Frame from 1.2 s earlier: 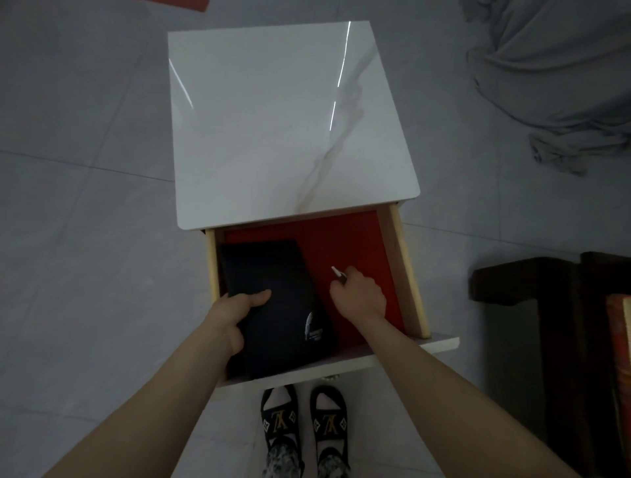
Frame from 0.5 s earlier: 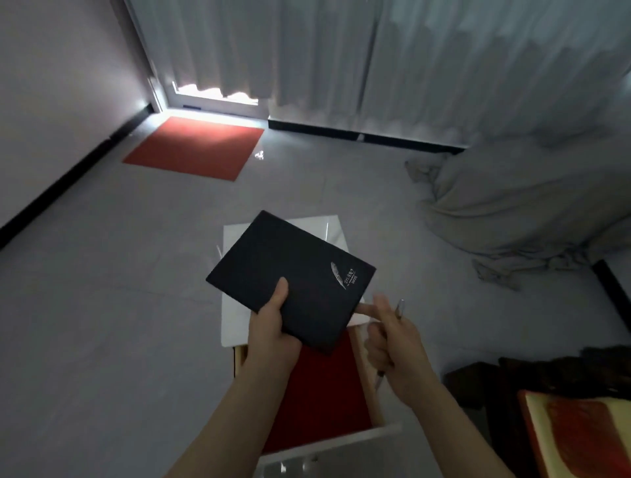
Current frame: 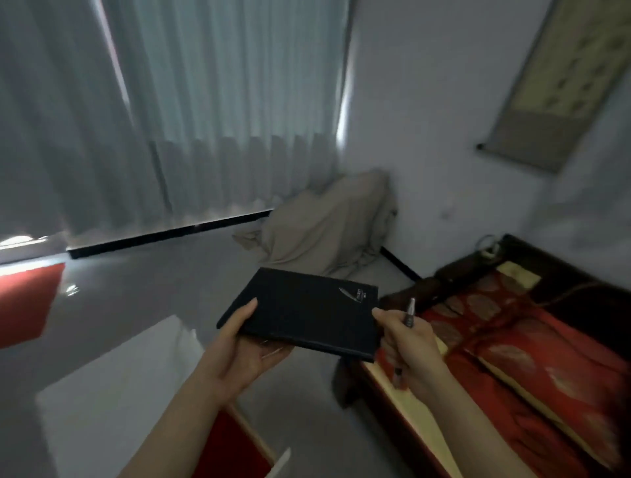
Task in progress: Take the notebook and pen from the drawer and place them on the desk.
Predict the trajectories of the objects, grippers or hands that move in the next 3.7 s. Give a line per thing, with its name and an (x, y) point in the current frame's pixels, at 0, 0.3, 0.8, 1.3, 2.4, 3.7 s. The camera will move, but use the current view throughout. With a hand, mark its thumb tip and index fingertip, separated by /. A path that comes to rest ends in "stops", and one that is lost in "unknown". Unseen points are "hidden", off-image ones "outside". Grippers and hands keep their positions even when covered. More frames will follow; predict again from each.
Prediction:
black notebook with feather logo: (306, 311) outside outside outside outside outside
silver and black pen: (403, 345) outside outside outside outside outside
left hand: (263, 307)/(277, 302) outside outside outside outside outside
right hand: (373, 316)/(383, 330) outside outside outside outside outside

